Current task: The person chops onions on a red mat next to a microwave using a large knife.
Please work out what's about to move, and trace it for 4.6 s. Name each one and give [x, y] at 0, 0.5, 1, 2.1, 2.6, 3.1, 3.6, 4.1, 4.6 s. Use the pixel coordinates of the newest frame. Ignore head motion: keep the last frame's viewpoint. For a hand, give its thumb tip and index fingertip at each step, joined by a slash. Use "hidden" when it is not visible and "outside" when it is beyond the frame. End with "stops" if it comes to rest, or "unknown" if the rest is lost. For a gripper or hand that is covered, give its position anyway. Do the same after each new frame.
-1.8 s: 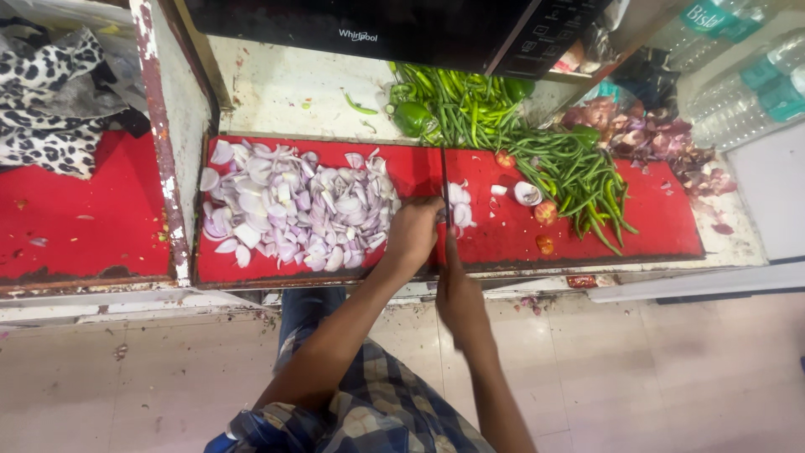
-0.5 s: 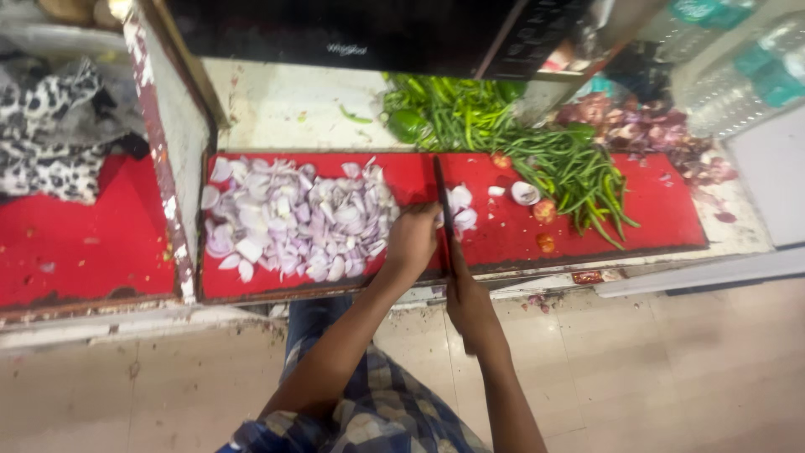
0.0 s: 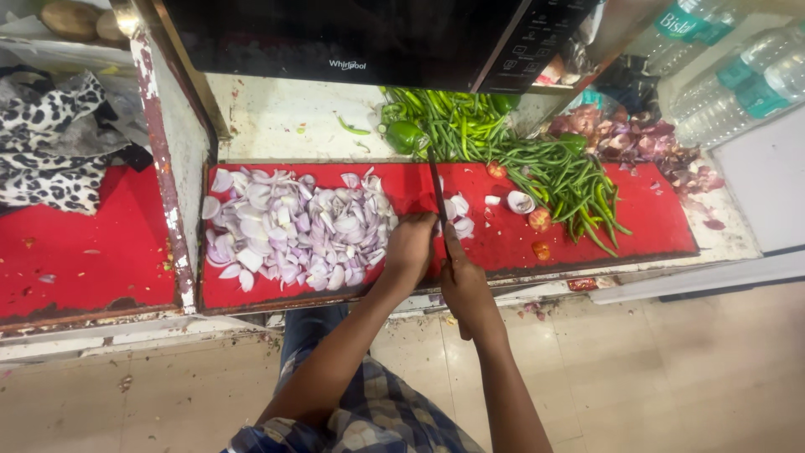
large knife with wooden handle: [445, 230] [444, 216] [445, 235] [447, 255] [443, 239] [441, 231] [441, 231] [441, 243] [437, 234]
right hand: [447, 266]/[450, 223] [444, 260]/[450, 218] [443, 288]/[453, 244] [441, 312]/[452, 268] [441, 283]/[453, 240] [444, 275]/[451, 232] [444, 276]/[449, 234] [437, 286]/[449, 242] [430, 280]/[444, 237]

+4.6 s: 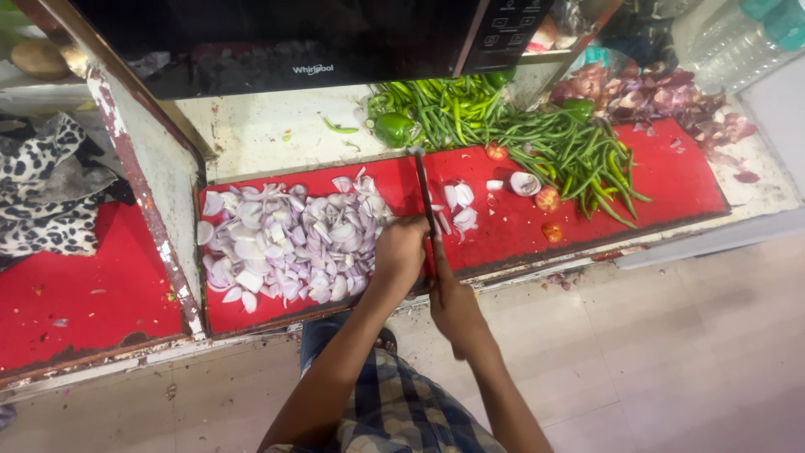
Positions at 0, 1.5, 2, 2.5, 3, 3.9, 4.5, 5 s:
large knife with wooden handle: [433, 230] [485, 301] [536, 252] [454, 255] [426, 243] [551, 285] [578, 294] [552, 312]
peeled onion half: [525, 184] [525, 184] [525, 184] [525, 184] [525, 184] [525, 184] [525, 184] [483, 194]
small bunch of onion slices: [460, 206] [451, 208] [463, 213] [421, 231] [403, 242] [408, 241] hidden hidden
left hand: [417, 236]/[435, 225] [417, 234]/[418, 220] [478, 239]/[479, 195] [433, 244]/[422, 195] [409, 183]/[409, 154] [402, 158]/[401, 148] [517, 199]/[513, 179] [528, 203]/[520, 198]
right hand: [432, 279]/[441, 233] [499, 324]/[490, 294] [533, 295]/[545, 252] [465, 301]/[466, 257] [440, 289]/[438, 247] [540, 337]/[560, 302] [561, 340]/[583, 310] [538, 357]/[556, 329]

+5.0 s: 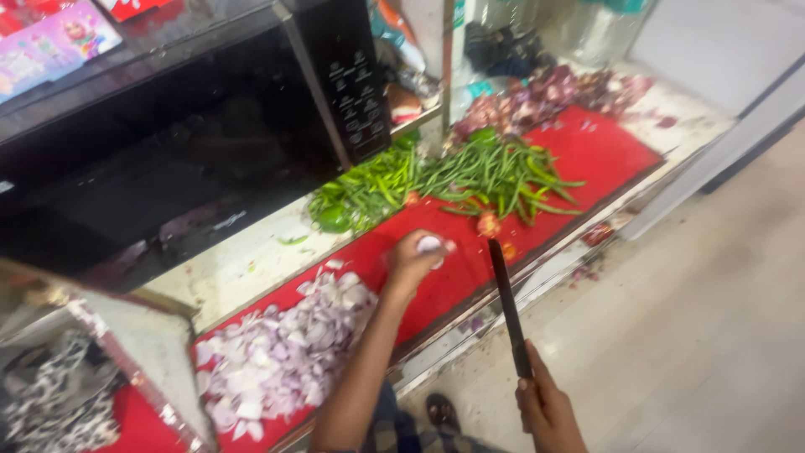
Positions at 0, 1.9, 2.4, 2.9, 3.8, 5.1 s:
large knife with wooden handle: [514, 333] hidden [472, 347] [464, 347] [444, 359] [427, 353]
peeled onion half: [429, 248] [380, 295] [413, 300] [414, 319] [410, 327] [391, 310]
left hand: [450, 246]/[443, 244] [326, 295]/[335, 259] [345, 290]/[383, 258] [353, 314]/[372, 266] [346, 309]/[366, 277] [334, 310]/[390, 295]

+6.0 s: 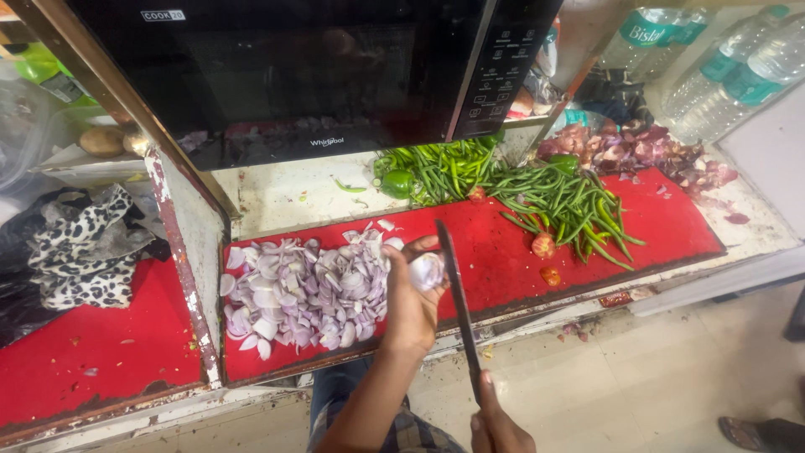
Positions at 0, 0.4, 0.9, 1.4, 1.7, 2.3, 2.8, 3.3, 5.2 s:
large knife with wooden handle: [467, 337] [451, 328] [448, 326] [440, 329] [433, 311] [429, 281] [529, 270] [489, 260] [490, 265]
peeled onion half: [426, 271] [441, 280] [445, 283] [436, 280] [432, 282] [437, 282] [407, 272] [436, 298] hidden
left hand: [385, 249]/[434, 243] [407, 256]/[452, 250] [409, 261]/[439, 255] [396, 263]/[435, 263] [393, 265]/[432, 262] [395, 271]/[407, 243] [360, 270]/[384, 227] [418, 284]/[446, 261] outside/[369, 443]
right hand: [484, 415]/[491, 375] [471, 414]/[467, 365] [474, 409]/[466, 356] [467, 415]/[450, 359] [466, 397]/[446, 341] [456, 361]/[444, 310] [510, 340]/[537, 302] [493, 284]/[499, 262] [502, 320]/[507, 282]

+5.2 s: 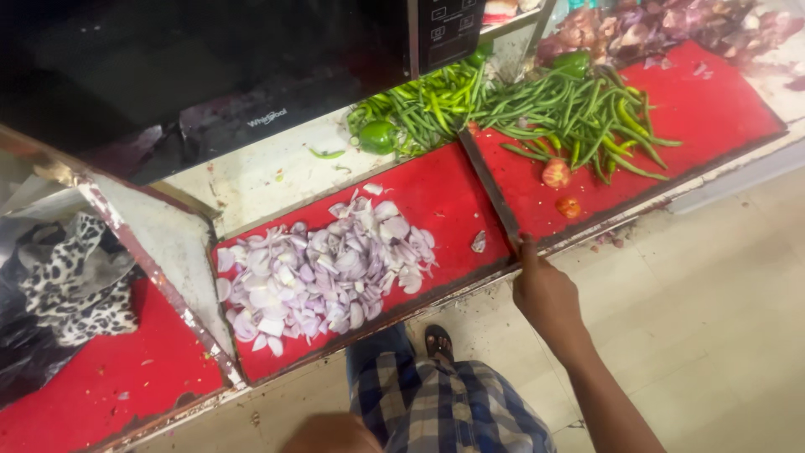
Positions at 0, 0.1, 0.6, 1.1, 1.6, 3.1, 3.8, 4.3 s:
large knife with wooden handle: [503, 214] [519, 223] [620, 345] [545, 279] [617, 331] [475, 265] [546, 251] [499, 243]
peeled onion half: hidden [310, 438] [364, 373] [402, 343] [423, 338] [379, 326] [478, 220] [475, 223]
left hand: outside outside/[323, 423] [340, 354]/[363, 340] [377, 342]/[394, 309] [402, 347]/[417, 292] [376, 343]/[362, 295] [492, 219]/[471, 206] [474, 230]/[478, 215]
right hand: [524, 273]/[525, 230] [547, 291]/[553, 239] [699, 394]/[670, 358] [624, 309]/[583, 287] [662, 383]/[654, 364] [498, 332]/[488, 289] [551, 317]/[566, 279] [506, 302]/[513, 258]

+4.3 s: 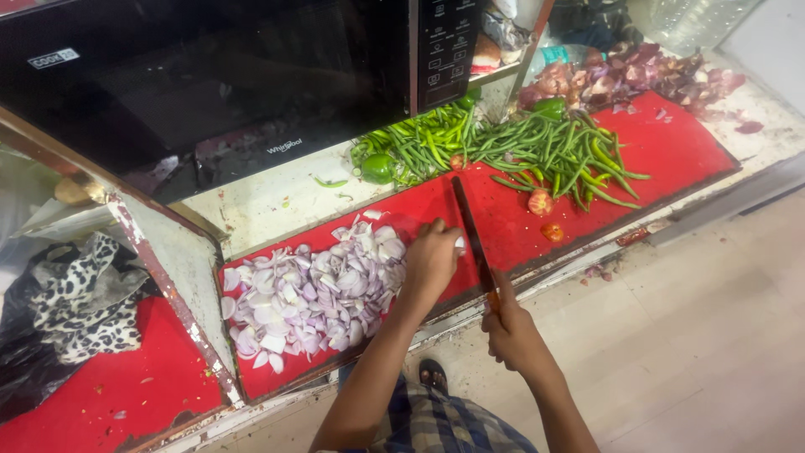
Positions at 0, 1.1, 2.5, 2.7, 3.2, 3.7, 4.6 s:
large knife with wooden handle: [481, 260] [468, 261] [462, 258] [462, 254] [469, 278] [466, 250] [461, 243]
right hand: [490, 315]/[494, 274] [473, 328]/[478, 277] [468, 322]/[471, 271] [474, 322]/[474, 269] [482, 350]/[487, 294] [473, 290]/[478, 248] [469, 279]/[466, 229]

